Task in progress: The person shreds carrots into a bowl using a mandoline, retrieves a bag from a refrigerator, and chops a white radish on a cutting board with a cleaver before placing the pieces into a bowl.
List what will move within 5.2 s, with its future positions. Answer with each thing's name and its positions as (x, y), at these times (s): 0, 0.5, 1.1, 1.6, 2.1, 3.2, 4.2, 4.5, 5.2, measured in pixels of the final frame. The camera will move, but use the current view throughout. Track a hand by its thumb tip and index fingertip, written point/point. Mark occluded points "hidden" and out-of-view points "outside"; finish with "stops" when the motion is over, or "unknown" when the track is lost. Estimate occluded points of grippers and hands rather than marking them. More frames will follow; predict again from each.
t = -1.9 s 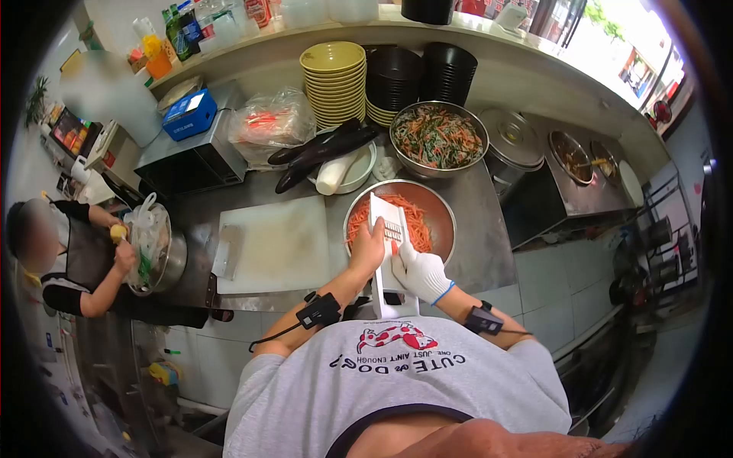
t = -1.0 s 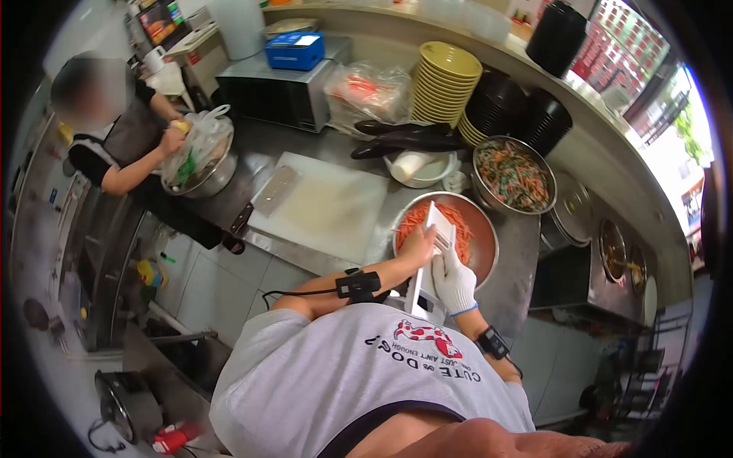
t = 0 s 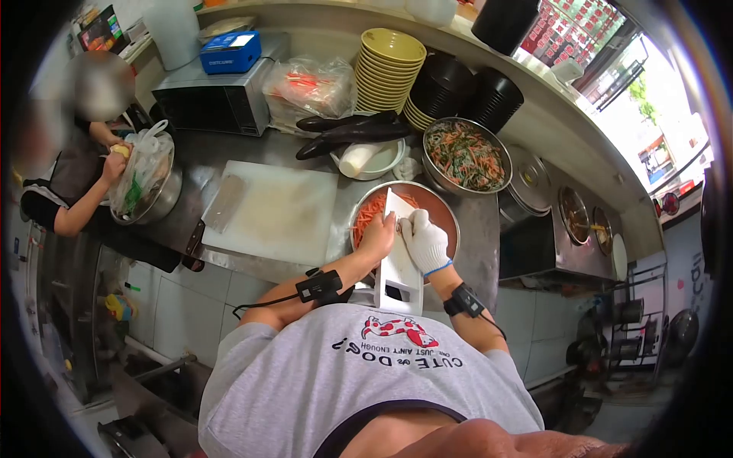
white mandoline slicer: (399, 256) (390, 261) (379, 253) (385, 240) (386, 225) (459, 241) (488, 250) (486, 246) (471, 250)
steel bowl of shredded carrots: (407, 228) (407, 228) (407, 228) (403, 236) (411, 250) (451, 242) stops
left hand: (392, 212)/(390, 217) (386, 218)/(387, 223) (392, 207)/(390, 210) (389, 197)/(385, 201) (381, 177)/(396, 187) (434, 207)/(435, 227) (391, 300)/(393, 298) (391, 297)/(394, 295) (459, 238)/(455, 232)
right hand: (405, 222)/(415, 221) (397, 230)/(405, 225) (414, 230)/(419, 220) (451, 233)/(458, 230) (451, 280)/(446, 275) (469, 276)/(481, 253) (505, 281)/(505, 273) (505, 278)/(506, 265) (473, 289)/(480, 274)

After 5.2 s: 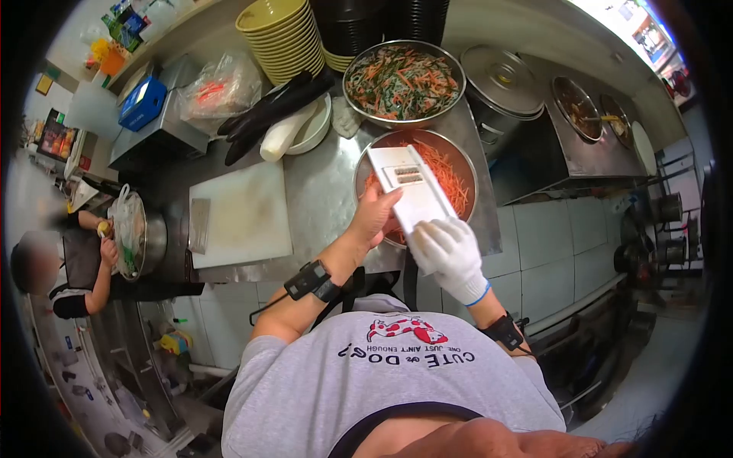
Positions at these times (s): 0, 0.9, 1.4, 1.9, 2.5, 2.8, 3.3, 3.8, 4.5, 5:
white mandoline slicer: (413, 199) (395, 214) (406, 215) (404, 213) (333, 245) (218, 294) (156, 389) (132, 378) (119, 343) (121, 344)
left hand: (399, 187)/(399, 179) (375, 194)/(386, 193) (390, 189)/(398, 184) (392, 212)/(400, 209) (308, 226)/(324, 213) (198, 301)/(195, 277) (162, 400)/(158, 390) (147, 384)/(148, 379) (118, 350)/(119, 346) (129, 346)/(128, 345)
right hand: (422, 251)/(421, 232) (424, 177)/(409, 168) (417, 176)/(393, 173) (459, 153)/(451, 134) (427, 170)/(389, 149) (255, 260)/(242, 257) (172, 380)/(176, 377) (136, 366)/(142, 361) (127, 331)/(136, 330) (139, 322)/(147, 321)

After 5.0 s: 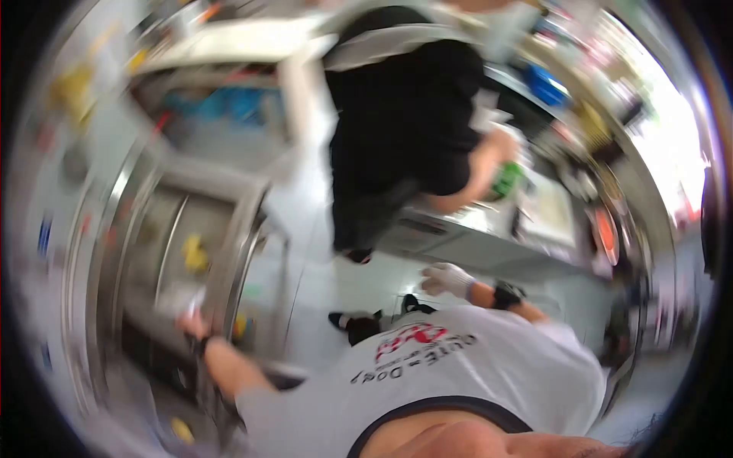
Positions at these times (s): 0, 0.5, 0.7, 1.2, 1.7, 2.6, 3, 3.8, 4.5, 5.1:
white mandoline slicer: (183, 300) (140, 324) (140, 321) (130, 315) (131, 316) hidden hidden hidden hidden hidden
steel refrigerator door: (483, 258) (483, 258) (483, 258) (483, 258) (483, 258) (483, 258) (483, 258) (492, 265) (503, 267) (463, 298)
left hand: (199, 308)/(193, 307) (164, 340)/(152, 345) (158, 340)/(155, 345) (148, 334)/(153, 344) (152, 348)/(151, 350) (500, 279)/(494, 278) (523, 275)/(516, 277) (535, 274)/(526, 267) (537, 296)/(537, 289) (485, 361)/(474, 366)
right hand: (427, 271)/(422, 275) (450, 263)/(442, 270) (448, 272)/(443, 278) (437, 275)/(432, 280) (433, 280)/(432, 281) (569, 281)/(545, 272) (566, 282)/(553, 276) (594, 255)/(590, 253) (588, 271)/(583, 271) (547, 293)/(544, 293)

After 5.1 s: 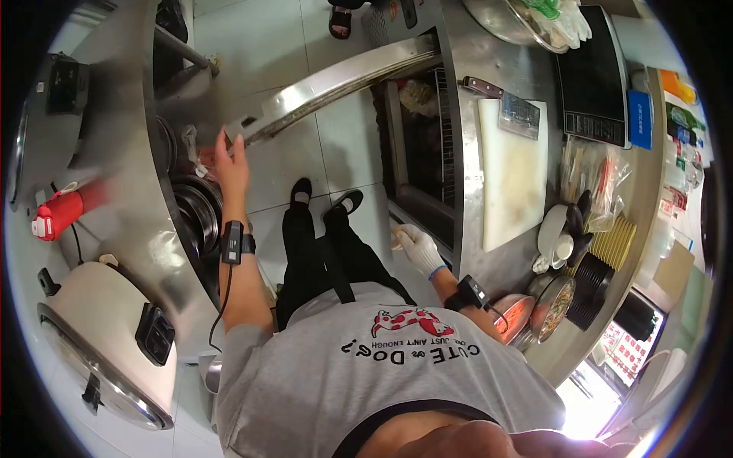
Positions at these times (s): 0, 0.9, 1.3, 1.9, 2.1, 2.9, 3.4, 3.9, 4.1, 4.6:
steel refrigerator door: (338, 82) (334, 51) stops
left hand: (240, 137)/(230, 129) (381, 114)/(387, 107) (402, 112)/(403, 101) (394, 113)/(403, 104) (388, 111)/(396, 104) (397, 110)/(399, 106) (444, 105)/(448, 102) (450, 95)/(453, 93) (453, 100)/(456, 98) (459, 109)/(462, 108)
right hand: (399, 231)/(395, 233) (424, 133)/(429, 130) (460, 144)/(467, 144) (451, 135)/(455, 134) (443, 123)/(453, 125) (414, 148)/(419, 142) (437, 247)/(444, 253) (446, 257)/(450, 266) (447, 254)/(451, 261) (453, 250)/(457, 261)

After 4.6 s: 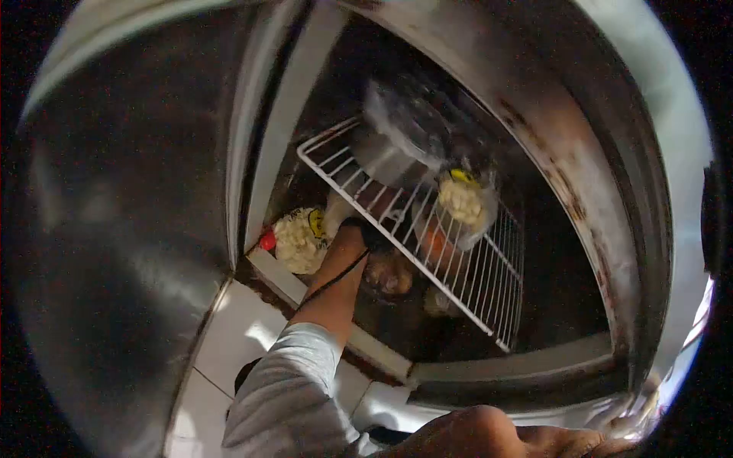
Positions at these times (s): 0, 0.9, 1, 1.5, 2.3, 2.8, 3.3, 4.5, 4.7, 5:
clear plastic bag of dark greens: (396, 215) (402, 223) (401, 222) (416, 206) (367, 319) (368, 356) hidden hidden hidden hidden
left hand: (381, 201)/(381, 197) (392, 211)/(393, 209) (393, 216)/(393, 214) (391, 220)/(393, 217) (304, 284)/(319, 287) (336, 354)/(343, 355) outside unknown

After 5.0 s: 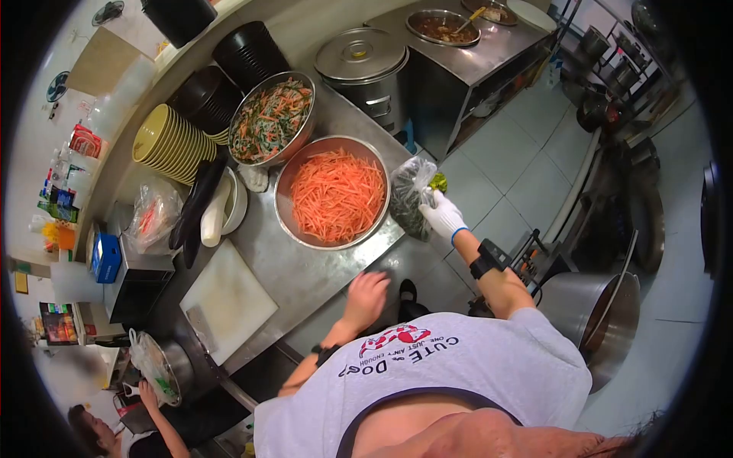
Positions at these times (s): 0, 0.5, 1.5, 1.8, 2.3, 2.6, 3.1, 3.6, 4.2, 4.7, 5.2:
steel refrigerator door: (235, 389) (265, 408) (282, 367) (263, 362) stops
clear plastic bag of dark greens: (415, 197) (405, 217) stops
left hand: (384, 294)/(386, 281) (264, 429)/(263, 443) (305, 365)/(300, 374) (310, 335)/(312, 332) (290, 347)/(290, 344) (256, 363)/(260, 361) (275, 375)/(271, 370) (280, 361)/(278, 353) (258, 353)/(261, 351) (281, 354)/(280, 356) (271, 453)/(280, 452)
right hand: (422, 207)/(432, 195) (436, 191)/(444, 176) (318, 266)/(295, 286) (325, 259)/(295, 286) (276, 318)/(276, 336) (261, 387)/(262, 379) (268, 376)/(276, 375) (254, 363)/(262, 372) (254, 364)/(252, 369) (291, 360)/(292, 361) (295, 322)/(292, 322)

